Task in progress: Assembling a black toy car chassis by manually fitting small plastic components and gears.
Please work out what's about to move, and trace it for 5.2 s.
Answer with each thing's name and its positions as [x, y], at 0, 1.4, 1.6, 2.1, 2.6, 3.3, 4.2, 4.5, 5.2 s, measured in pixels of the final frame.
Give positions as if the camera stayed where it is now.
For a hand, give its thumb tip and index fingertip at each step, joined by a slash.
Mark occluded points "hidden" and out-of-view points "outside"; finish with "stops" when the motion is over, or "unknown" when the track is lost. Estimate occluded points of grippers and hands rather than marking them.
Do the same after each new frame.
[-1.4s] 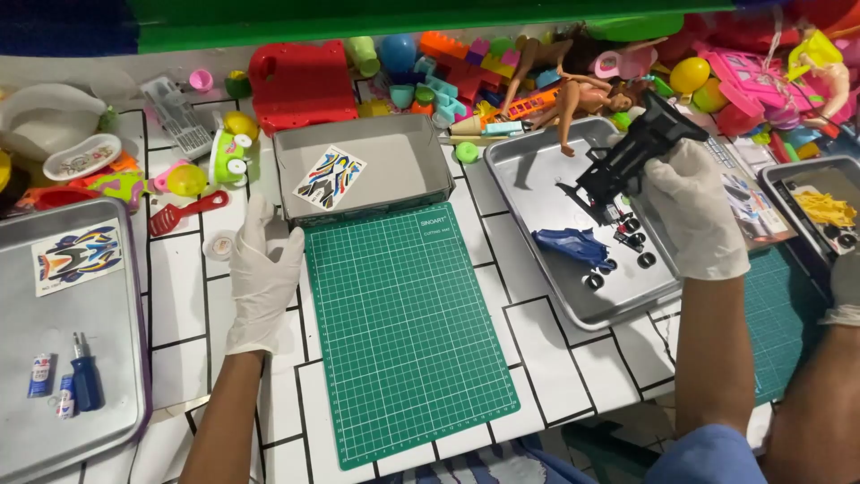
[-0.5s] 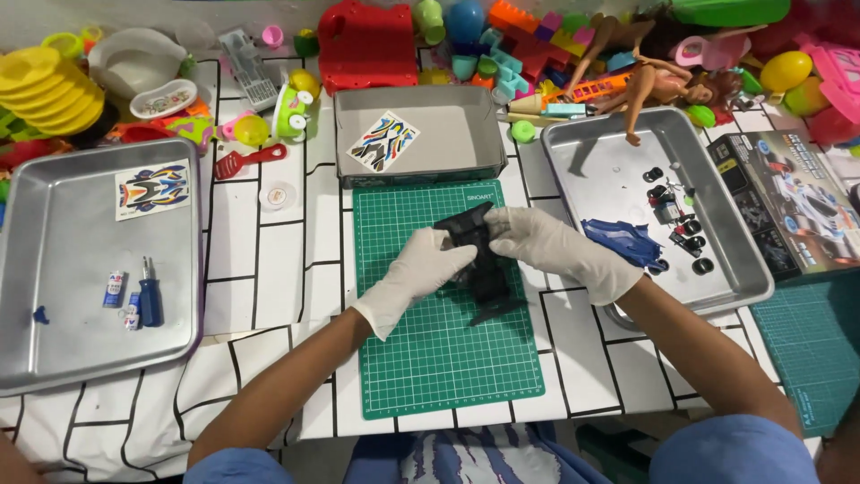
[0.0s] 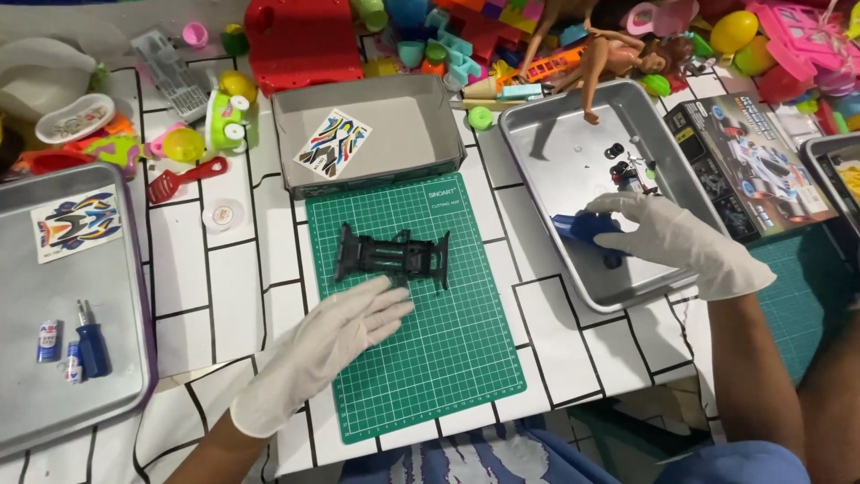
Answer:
black toy wheel: [654, 201] [654, 201] [654, 201] [654, 201] [654, 201] [661, 201] [671, 183] [471, 274] [404, 256]
left hand: [377, 289]/[395, 274] [363, 300]/[336, 215] [361, 297]/[337, 216] [362, 295]/[335, 214] [362, 297]/[334, 218] [362, 296]/[334, 212] [410, 326]/[398, 260] [454, 300]/[423, 238] [412, 266]/[400, 237]
right hand: [600, 239]/[586, 211] [666, 230]/[669, 199] [654, 228]/[647, 210] [675, 223]/[661, 204] [643, 233]/[641, 226] [666, 214]/[670, 195] [671, 192]/[673, 171] [467, 281]/[466, 258] [412, 265]/[412, 236]

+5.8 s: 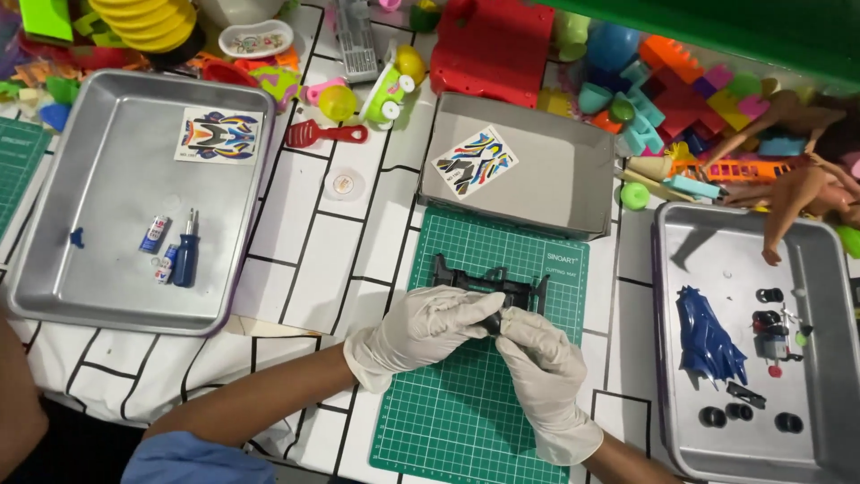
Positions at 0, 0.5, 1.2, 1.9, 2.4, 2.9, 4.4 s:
black toy wheel: [492, 323] [491, 331] [492, 324] [490, 329] [492, 326] [492, 195] hidden
black toy wheel: [787, 422] [787, 422] [787, 422] [787, 422] [787, 422] [787, 422] [764, 411]
small black wheel rim: [739, 411] [739, 411] [739, 411] [739, 411] [739, 411] [739, 411] [766, 415]
left hand: [485, 329]/[493, 299] [487, 336]/[507, 312] [488, 336]/[495, 305] [486, 335]/[493, 316] [497, 338]/[495, 323] [492, 214]/[505, 196] [556, 279]/[580, 256]
right hand: [497, 339]/[505, 328] [490, 340]/[504, 325] [490, 339]/[507, 310] [493, 338]/[506, 327] [495, 335]/[504, 324] [589, 355]/[611, 322] [759, 437]/[784, 407]

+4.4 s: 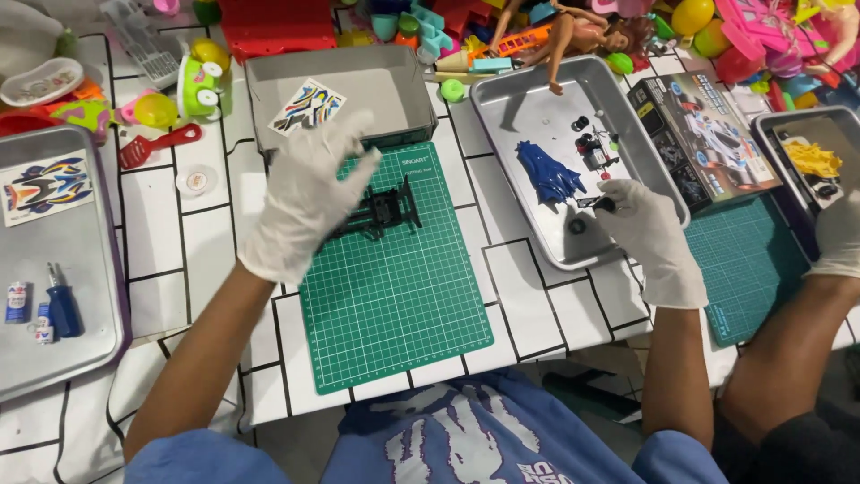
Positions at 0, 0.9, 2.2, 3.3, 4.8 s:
black toy wheel: [605, 204] [390, 202] [388, 223] [386, 227] [387, 234]
small black wheel rim: [605, 204] [388, 204] hidden hidden hidden
left hand: [377, 152]/[375, 119] [392, 202]/[379, 197] [388, 223]/[372, 200] [389, 227]/[375, 202] [371, 218]/[373, 211]
right hand: [597, 217]/[602, 187] [395, 216]/[402, 189] [390, 216]/[392, 195] [390, 223]/[387, 204] [386, 233]/[382, 224]

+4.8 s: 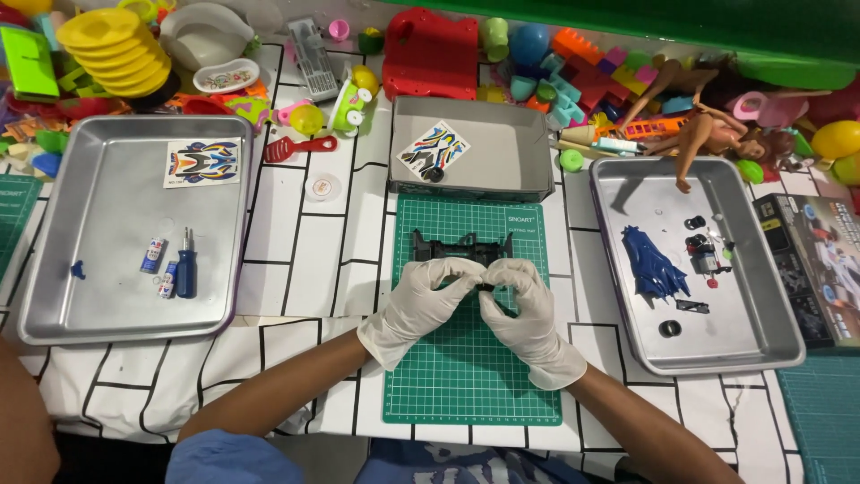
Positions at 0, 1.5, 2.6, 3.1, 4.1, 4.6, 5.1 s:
black toy wheel: [484, 285] [489, 183] stops
black toy tire: [669, 328] [670, 319] hidden [725, 218] [538, 269] [488, 285] [481, 280]
small black wheel rim: [695, 222] [695, 222] [703, 217] [728, 219] [539, 270] [488, 283] hidden
left hand: [481, 271]/[485, 265] [489, 298]/[495, 284] [487, 300]/[491, 290] [486, 303]/[492, 292] [494, 292]/[497, 271] [487, 289]/[494, 274] [475, 284]/[488, 267]
right hand: [486, 286]/[488, 278] [658, 329]/[661, 315] [689, 223]/[691, 209] [716, 225]/[720, 201] [541, 273]/[543, 246] [496, 289]/[502, 270] [493, 293]/[501, 270]

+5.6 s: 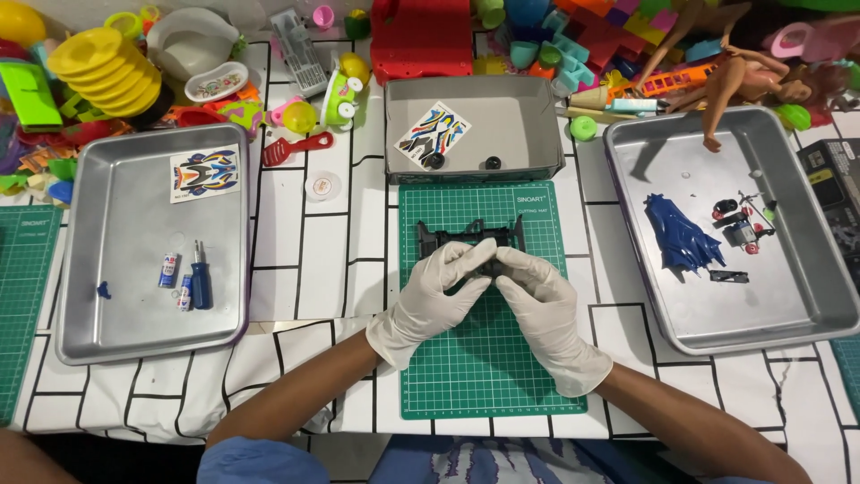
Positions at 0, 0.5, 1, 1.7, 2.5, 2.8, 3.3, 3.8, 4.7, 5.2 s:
black toy tire: [490, 268] [493, 267] [492, 267] [494, 273] [491, 274] [488, 279] [495, 269] [485, 107] stops
black toy wheel: [726, 207] [726, 207] [726, 207] [726, 207] [726, 207] [726, 207] [726, 207] [726, 207] [719, 208] [741, 177]
left hand: [488, 275]/[493, 247] [494, 277]/[490, 254] [492, 273]/[487, 255] [485, 268]/[490, 249] [486, 278]/[486, 236] [493, 290]/[489, 247] [485, 261]/[468, 215] [472, 267]/[468, 228] [482, 284]/[488, 253] [482, 283]/[490, 254]
right hand: [501, 278]/[505, 250] [498, 277]/[502, 253] [512, 277]/[509, 251] [503, 278]/[503, 257] [492, 286]/[514, 241] [491, 293]/[515, 255] [498, 277]/[514, 236] [543, 140]/[560, 115] [717, 200]/[719, 186] [733, 180]/[750, 161]

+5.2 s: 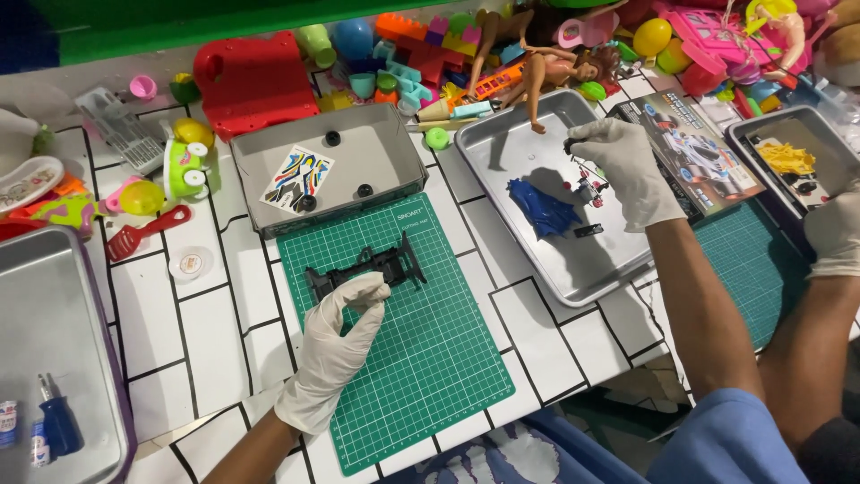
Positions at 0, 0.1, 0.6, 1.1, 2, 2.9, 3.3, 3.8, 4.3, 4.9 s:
black toy wheel: [571, 145] [578, 142] [582, 140] [567, 153] hidden [537, 141] stops
black wheel rim with metal axle: hidden hidden hidden hidden [545, 176] [550, 164] [560, 173] [459, 269] [424, 299] [489, 260]
left hand: [385, 305]/[383, 275] [385, 305]/[384, 276] [385, 305]/[386, 277] [384, 302]/[386, 275] [382, 303]/[382, 276] [387, 302]/[390, 277] [386, 299]/[390, 277] [455, 305]/[425, 257] [433, 290]/[420, 279] [507, 268]/[486, 255]
right hand: [566, 150]/[573, 131] [574, 142]/[584, 131] [585, 137]/[589, 124] [572, 146]/[569, 136] [560, 169]/[553, 171] [566, 158]/[570, 155] [574, 173]/[576, 169] [470, 265]/[478, 267] [442, 272]/[439, 272] [594, 196]/[599, 195]

